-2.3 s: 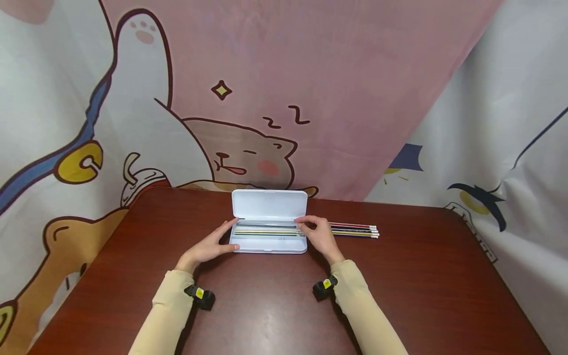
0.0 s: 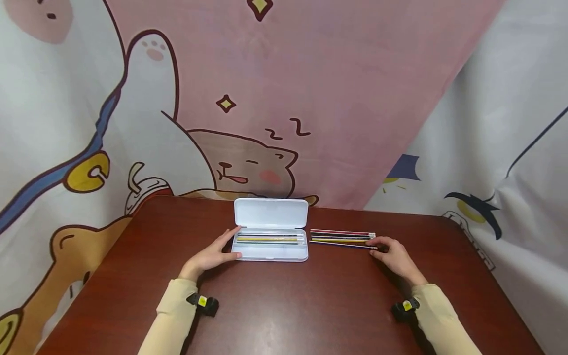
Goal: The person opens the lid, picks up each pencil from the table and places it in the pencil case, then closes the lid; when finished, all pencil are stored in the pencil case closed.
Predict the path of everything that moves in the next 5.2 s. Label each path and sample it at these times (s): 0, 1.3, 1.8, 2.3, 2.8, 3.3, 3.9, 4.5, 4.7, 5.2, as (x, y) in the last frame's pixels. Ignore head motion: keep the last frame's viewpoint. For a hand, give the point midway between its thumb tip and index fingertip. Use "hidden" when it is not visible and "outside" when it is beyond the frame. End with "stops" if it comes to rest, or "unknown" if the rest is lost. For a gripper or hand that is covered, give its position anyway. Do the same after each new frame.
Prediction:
dark blue pencil: (344, 245) (329, 239) (310, 235) (289, 235) (272, 236) stops
right hand: (376, 248) (361, 244) (341, 237) (321, 236) (303, 234) (302, 235) (327, 237) (358, 236) (367, 237) (378, 240)

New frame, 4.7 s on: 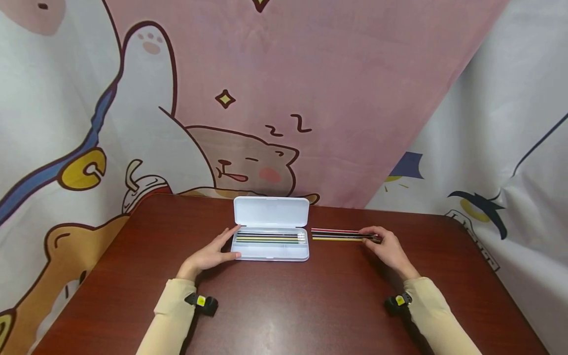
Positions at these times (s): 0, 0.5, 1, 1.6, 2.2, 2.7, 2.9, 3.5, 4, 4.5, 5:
yellow pencil: (344, 240) (344, 240) (344, 239) (343, 243) (344, 236) (327, 240) (318, 240) (292, 238) (272, 240) stops
right hand: (369, 237) (380, 240) (383, 242) (381, 246) (382, 242) (364, 243) (355, 242) (328, 237) (309, 240) (311, 238) (332, 237)

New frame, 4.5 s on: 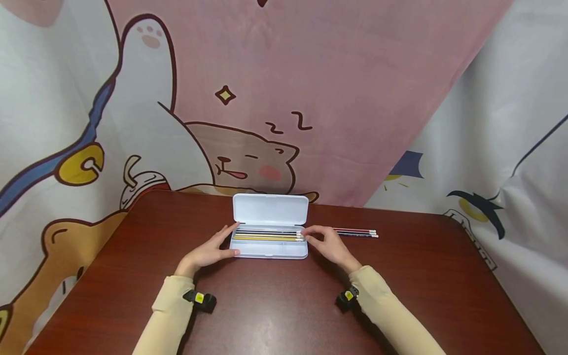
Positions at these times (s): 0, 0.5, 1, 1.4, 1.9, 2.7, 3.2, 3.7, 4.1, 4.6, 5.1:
blue striped pencil: (344, 235) (344, 235) (344, 235) (344, 235) (344, 234) (344, 238) (341, 237) (325, 239) (306, 243) (284, 239) (269, 234)
right hand: (310, 236) (331, 236) (360, 233) (376, 230) (376, 232) (366, 241) (365, 241) (350, 242) (331, 244) (310, 240) (292, 236)

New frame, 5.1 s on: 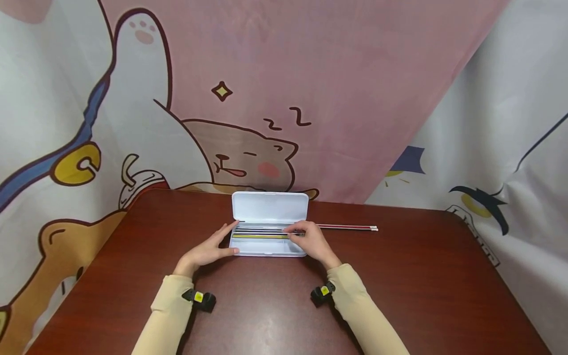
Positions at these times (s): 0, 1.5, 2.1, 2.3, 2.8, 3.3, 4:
right hand: (292, 234) (320, 229) (345, 227) (352, 228) (370, 229) stops

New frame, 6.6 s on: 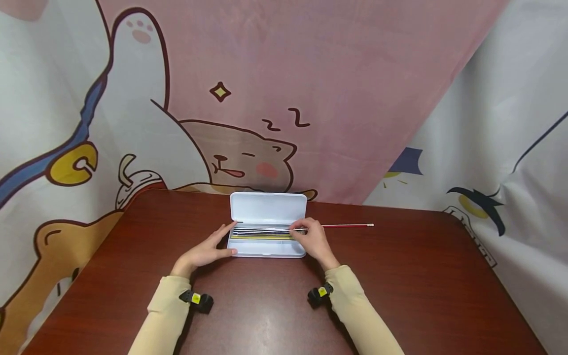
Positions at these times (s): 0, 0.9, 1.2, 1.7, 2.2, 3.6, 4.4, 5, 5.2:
red pencil: (342, 225) (342, 225) (342, 225) (342, 225) (342, 225) (341, 226) (341, 228) (327, 233) (318, 232)
right hand: (297, 231) (295, 233) (303, 232) (324, 227) (348, 225) (363, 228) (364, 230) (349, 234) (340, 235)

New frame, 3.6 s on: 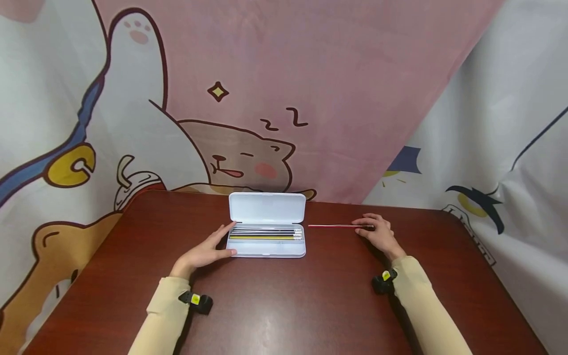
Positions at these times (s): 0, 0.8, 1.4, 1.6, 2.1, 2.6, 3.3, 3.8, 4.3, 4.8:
red pencil: (340, 226) (340, 228) (326, 232) (317, 231) (296, 228) (271, 229) (265, 228) stops
right hand: (362, 227) (363, 229) (348, 234) (339, 234) (319, 229) (301, 229) (287, 228) (306, 214) (304, 207) (308, 209)

